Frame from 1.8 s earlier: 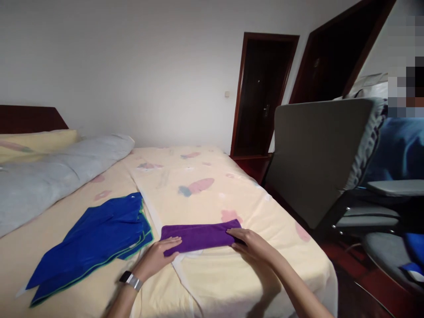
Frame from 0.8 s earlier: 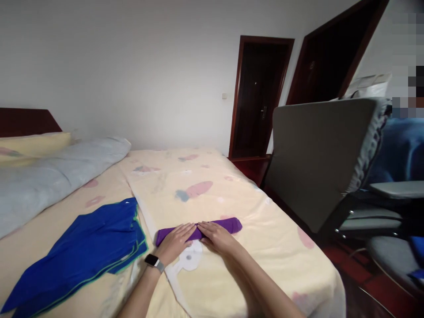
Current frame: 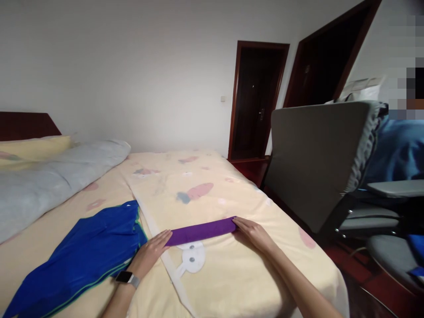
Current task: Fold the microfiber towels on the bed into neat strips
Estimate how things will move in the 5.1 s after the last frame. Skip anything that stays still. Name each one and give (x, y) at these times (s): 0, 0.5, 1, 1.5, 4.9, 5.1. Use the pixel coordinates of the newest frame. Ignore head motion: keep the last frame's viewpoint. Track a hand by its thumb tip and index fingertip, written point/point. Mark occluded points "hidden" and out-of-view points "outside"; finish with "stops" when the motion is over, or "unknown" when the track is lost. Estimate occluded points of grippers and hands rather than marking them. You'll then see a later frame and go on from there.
left hand: (169, 247)/(175, 233) (170, 245)/(177, 230) (180, 243)/(183, 227) (169, 244)/(181, 230) (112, 262)/(111, 254) (122, 257)/(122, 250)

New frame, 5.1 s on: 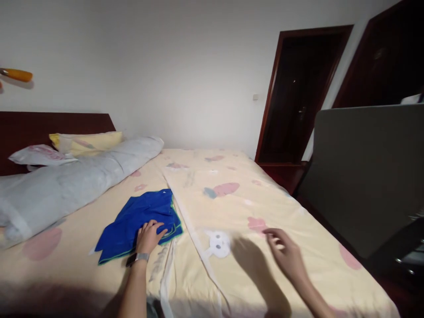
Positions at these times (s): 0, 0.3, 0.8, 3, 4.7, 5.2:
plain blue microfiber towel: (138, 221) (139, 221) (202, 262) hidden (234, 241) (218, 221)
left hand: (164, 229)/(163, 225) (162, 224)/(162, 226) (245, 286)/(247, 283) unknown
right hand: (272, 239)/(269, 238) (234, 240)/(231, 240) (230, 251)/(228, 261) unknown

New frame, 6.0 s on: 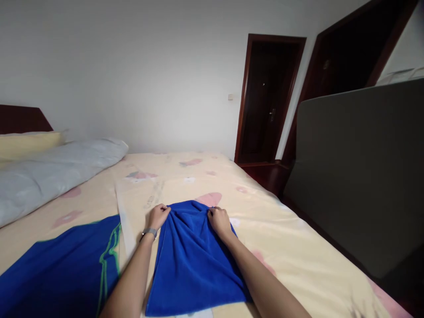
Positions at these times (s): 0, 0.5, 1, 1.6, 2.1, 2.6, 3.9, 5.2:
plain blue microfiber towel: (195, 261) (198, 246) hidden (217, 313) (211, 289) (209, 291) (219, 315) (219, 304)
left hand: (169, 208)/(169, 211) (168, 193)/(166, 193) unknown
right hand: (211, 210)/(209, 212) (225, 190)/(222, 188) unknown

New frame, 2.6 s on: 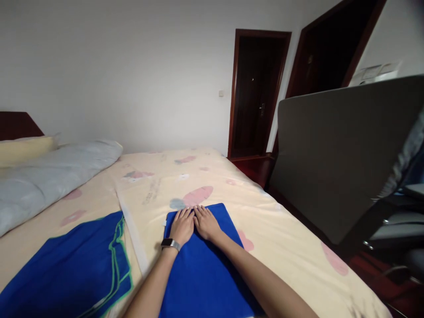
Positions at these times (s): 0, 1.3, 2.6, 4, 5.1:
plain blue microfiber towel: (202, 265) (206, 274) (207, 267) (206, 266) (206, 263)
left hand: (192, 218)/(195, 211) outside/(181, 294) outside (158, 313)/(158, 313) outside/(205, 306)
right hand: (195, 217)/(195, 207) (256, 294)/(250, 264) (267, 317)/(255, 317) (263, 283)/(259, 289) (237, 308)/(221, 291)

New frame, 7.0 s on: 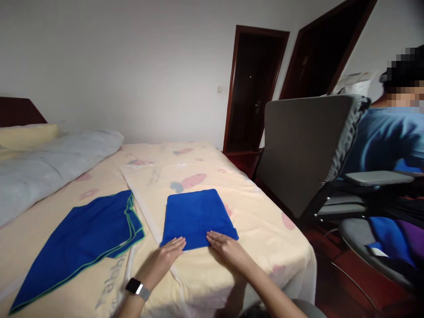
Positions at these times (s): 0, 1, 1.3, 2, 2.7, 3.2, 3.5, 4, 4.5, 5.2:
right hand: (213, 246)/(205, 238) (229, 219)/(224, 212) (227, 218)/(226, 216) (230, 225)/(229, 224) (217, 241)/(207, 231) (206, 242)/(199, 230) (212, 241)/(203, 230) (223, 237)/(215, 225) (214, 240)/(205, 230) (233, 227)/(223, 219)

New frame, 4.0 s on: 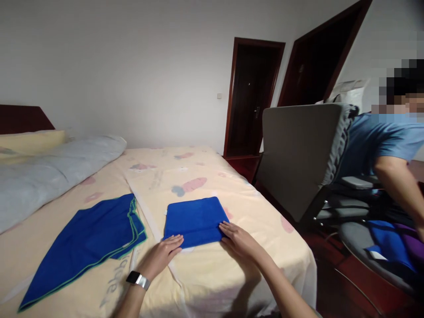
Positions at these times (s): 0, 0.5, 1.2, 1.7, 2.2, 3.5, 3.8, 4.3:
left hand: (181, 248)/(188, 239) (184, 250)/(193, 239) (168, 241)/(173, 234) (170, 227)/(167, 225) (168, 238)/(164, 237) (180, 249)/(186, 235) (190, 245)/(194, 230) (179, 249)/(184, 233)
right hand: (223, 239)/(215, 227) (215, 242)/(206, 233) (232, 229)/(223, 222) (227, 217)/(225, 216) (230, 224)/(230, 226) (228, 233)/(220, 224) (206, 241)/(200, 227) (226, 235)/(218, 225)

